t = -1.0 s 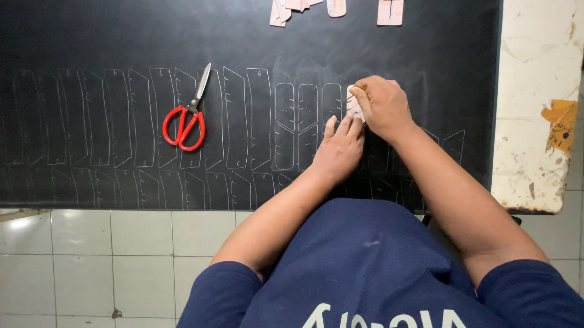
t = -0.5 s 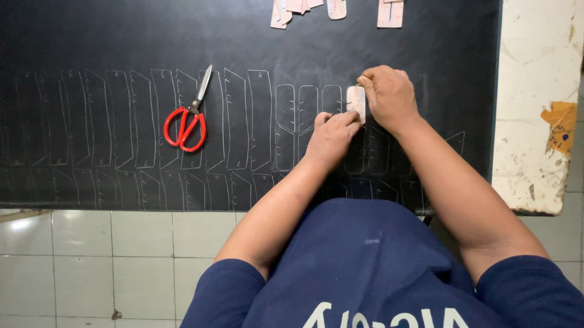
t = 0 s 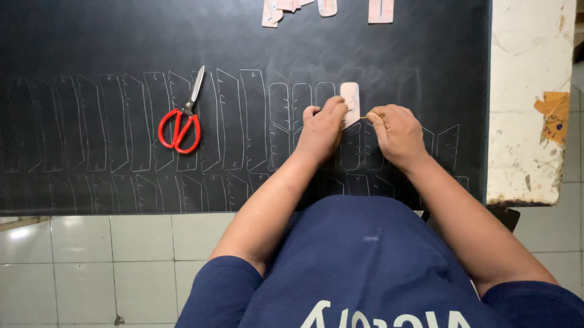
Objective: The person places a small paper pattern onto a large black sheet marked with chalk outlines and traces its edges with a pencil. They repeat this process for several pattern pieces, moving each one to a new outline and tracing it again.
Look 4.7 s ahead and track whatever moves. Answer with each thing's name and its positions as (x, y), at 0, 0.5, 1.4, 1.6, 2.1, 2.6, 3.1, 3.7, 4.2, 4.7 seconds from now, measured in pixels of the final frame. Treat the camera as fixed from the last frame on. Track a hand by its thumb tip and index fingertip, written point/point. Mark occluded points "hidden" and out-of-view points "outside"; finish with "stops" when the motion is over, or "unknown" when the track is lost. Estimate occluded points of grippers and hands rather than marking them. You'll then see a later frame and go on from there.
small pink notched paper pattern: (350, 103) (349, 103) (349, 103) (356, 105) (374, 102) stops
short yellow pencil: (371, 117) (363, 124) (365, 111) (367, 111) (389, 107) (393, 109) (389, 110) (385, 102) (381, 94) (372, 92)
left hand: (340, 121)/(346, 109) (340, 126)/(340, 111) (345, 114)/(338, 100) (349, 104)/(343, 97) (346, 120)/(361, 106) (348, 121)/(363, 110) (355, 124)/(363, 112) (359, 134)/(370, 113) (375, 139)/(369, 112) (375, 138)/(367, 113)
right hand: (371, 115)/(372, 117) (356, 125)/(355, 125) (365, 114)/(358, 111) (358, 112)/(359, 106) (381, 110)/(385, 102) (382, 112)/(382, 102) (381, 113)/(383, 105) (380, 115)/(380, 103) (380, 92)/(380, 91) (369, 95)/(370, 94)

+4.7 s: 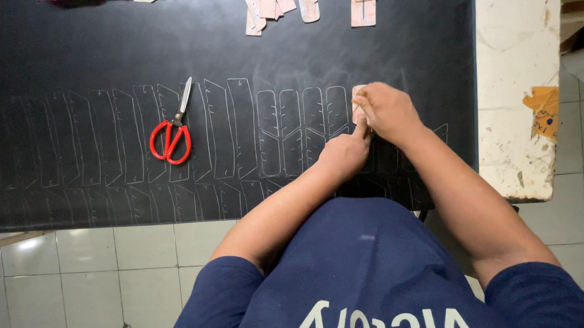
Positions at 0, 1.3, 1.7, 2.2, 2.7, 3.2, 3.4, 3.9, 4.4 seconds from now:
small pink notched paper pattern: (360, 107) (361, 107) (361, 107) (362, 107) (361, 106) (361, 107) (359, 106) (381, 105) (388, 105)
short yellow pencil: (360, 95) (388, 108) (388, 120) (388, 132) (370, 125) (375, 110) (374, 116) (404, 103) (399, 106)
left hand: (366, 139)/(357, 115) (349, 138)/(367, 118) (349, 136)/(361, 120) (342, 128)/(360, 121) (345, 131)/(361, 118) (345, 137)/(357, 121) (354, 117)/(351, 104) (363, 117)/(369, 105) (364, 124)/(367, 111)
right hand: (356, 98)/(357, 97) (381, 106)/(379, 105) (381, 119)/(381, 118) (382, 131)/(381, 130) (366, 126)/(364, 122) (372, 112)/(370, 107) (363, 126)/(367, 111) (395, 109)/(397, 108) (382, 119)/(399, 106)

